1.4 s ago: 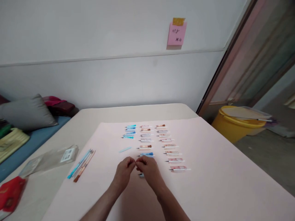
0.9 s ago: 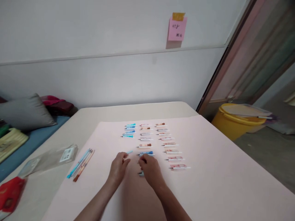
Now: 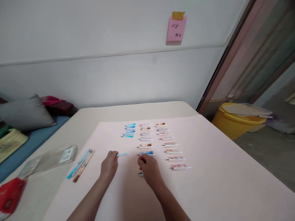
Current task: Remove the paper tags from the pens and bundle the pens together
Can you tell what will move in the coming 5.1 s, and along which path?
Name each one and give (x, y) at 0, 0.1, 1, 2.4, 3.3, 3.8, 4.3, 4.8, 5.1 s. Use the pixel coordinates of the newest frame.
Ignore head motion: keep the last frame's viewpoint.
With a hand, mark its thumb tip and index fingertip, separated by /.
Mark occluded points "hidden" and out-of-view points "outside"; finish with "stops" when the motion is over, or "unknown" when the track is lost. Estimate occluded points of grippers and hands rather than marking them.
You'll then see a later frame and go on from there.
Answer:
light blue translucent pen barrel: (121, 155) (120, 154) (118, 154) (124, 144) (123, 138) (123, 139) (127, 148) (134, 157) (134, 157)
left hand: (116, 156)/(118, 154) (115, 155)/(117, 153) (132, 160)/(133, 162) (124, 140)/(124, 142) (119, 139)/(120, 139) (119, 139)/(120, 137) (125, 150)/(125, 151) (130, 159)/(131, 158) (130, 160)/(132, 159)
right hand: (141, 161)/(139, 164) (141, 161)/(139, 164) (139, 160)/(137, 164) (138, 160)/(136, 162) (140, 158)/(137, 160) (140, 158)/(137, 160) (143, 155)/(139, 156) stops

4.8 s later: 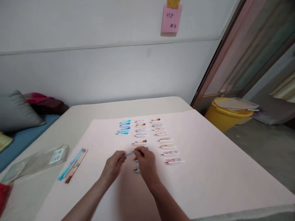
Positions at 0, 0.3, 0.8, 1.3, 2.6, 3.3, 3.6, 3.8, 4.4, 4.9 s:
light blue translucent pen barrel: (129, 154) (129, 154) (130, 154) (122, 142) (122, 137) stops
brown and cream pen: (77, 166) (77, 166) (77, 166) (77, 166) (77, 166) (77, 166) (75, 161) (77, 162) (104, 165) (105, 173)
left hand: (124, 157)/(126, 155) (125, 157)/(127, 156) (125, 157)/(126, 158) (119, 144)/(120, 143) (115, 158)/(114, 158) (77, 165)/(78, 166) (78, 166)/(79, 166) (80, 165)/(80, 166) (115, 165)/(114, 165) (108, 159)/(110, 157)
right hand: (138, 151)/(134, 153) (137, 151)/(133, 153) (137, 150)/(133, 148) (137, 151)/(133, 150) (132, 156)/(129, 160) (123, 166)/(122, 170) (123, 168)/(122, 172) (124, 169)/(123, 173) (118, 170)/(118, 167) (119, 170)/(117, 174)

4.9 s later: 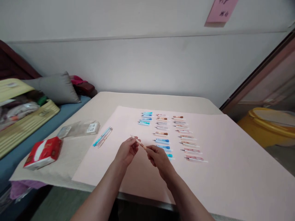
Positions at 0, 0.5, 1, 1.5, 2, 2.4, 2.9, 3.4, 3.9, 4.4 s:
brown and cream pen: (142, 145) (142, 145) (141, 148) (141, 146) (141, 146) (141, 147) (140, 148) (140, 148) (146, 151) (149, 148)
left hand: (136, 138)/(137, 137) (141, 140)/(141, 141) (138, 138)/(138, 141) (141, 140)/(141, 143) (140, 140)/(142, 139) (140, 140)/(141, 139) (140, 140)/(139, 141) (136, 138)/(134, 142) (130, 137)/(129, 139) (134, 140)/(134, 141)
right hand: (147, 149)/(144, 152) (146, 148)/(142, 149) (145, 150)/(146, 159) (145, 148)/(145, 156) (146, 148)/(144, 155) (145, 148)/(144, 156) (144, 149)/(143, 157) (145, 150)/(146, 158) (145, 152)/(146, 156) (150, 147)/(155, 155)

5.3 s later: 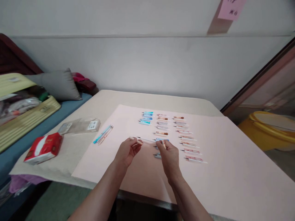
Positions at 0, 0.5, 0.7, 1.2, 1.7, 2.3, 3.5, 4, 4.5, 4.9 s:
brown and cream pen: (163, 144) (154, 148) (150, 149) (152, 153) (149, 153) (149, 152) hidden hidden (145, 127) (146, 128)
left hand: (138, 138)/(137, 141) (140, 141)/(139, 141) (140, 141)/(138, 142) (150, 152)/(151, 149) (150, 149)/(149, 147) (150, 148)/(149, 146) unknown
right hand: (158, 141)/(163, 150) (150, 148)/(156, 154) (147, 148)/(151, 155) (152, 145)/(151, 145) (149, 147)/(146, 144) (149, 148)/(146, 144) (177, 138)/(175, 137) (179, 138)/(177, 137) (178, 138)/(176, 138) (175, 138)/(173, 137)

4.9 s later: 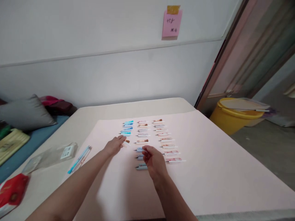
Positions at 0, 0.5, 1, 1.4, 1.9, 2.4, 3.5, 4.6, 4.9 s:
pale pink pen: (84, 159) (84, 159) (84, 159) (84, 159) (85, 157) (98, 154) (115, 163) (115, 164) (116, 162)
left hand: (120, 146)/(127, 140) (124, 143)/(125, 142) (118, 143)/(119, 139) (77, 157)/(77, 158) (83, 163)/(81, 165) (101, 159)/(98, 164) (114, 159)/(116, 159) (112, 158)/(112, 161) (112, 159)/(116, 157)
right hand: (147, 148)/(146, 147) (146, 148)/(146, 147) (147, 148)/(146, 147) (141, 152)/(140, 151) (130, 156)/(130, 156) (117, 174)/(116, 172) (117, 170)/(116, 178) (117, 170)/(120, 179) (118, 169)/(121, 178)

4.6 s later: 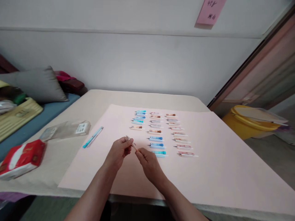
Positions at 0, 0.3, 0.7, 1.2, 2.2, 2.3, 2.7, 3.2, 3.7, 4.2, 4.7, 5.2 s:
left hand: (133, 139)/(132, 142) (134, 140)/(136, 139) (134, 140)/(135, 140) (132, 139)/(132, 142) (132, 139)/(132, 141) (132, 139)/(130, 142) (132, 140)/(133, 138) (133, 140)/(133, 137) (133, 140)/(132, 140) (133, 141)/(132, 140) (129, 138)/(127, 141) (125, 135)/(124, 137)

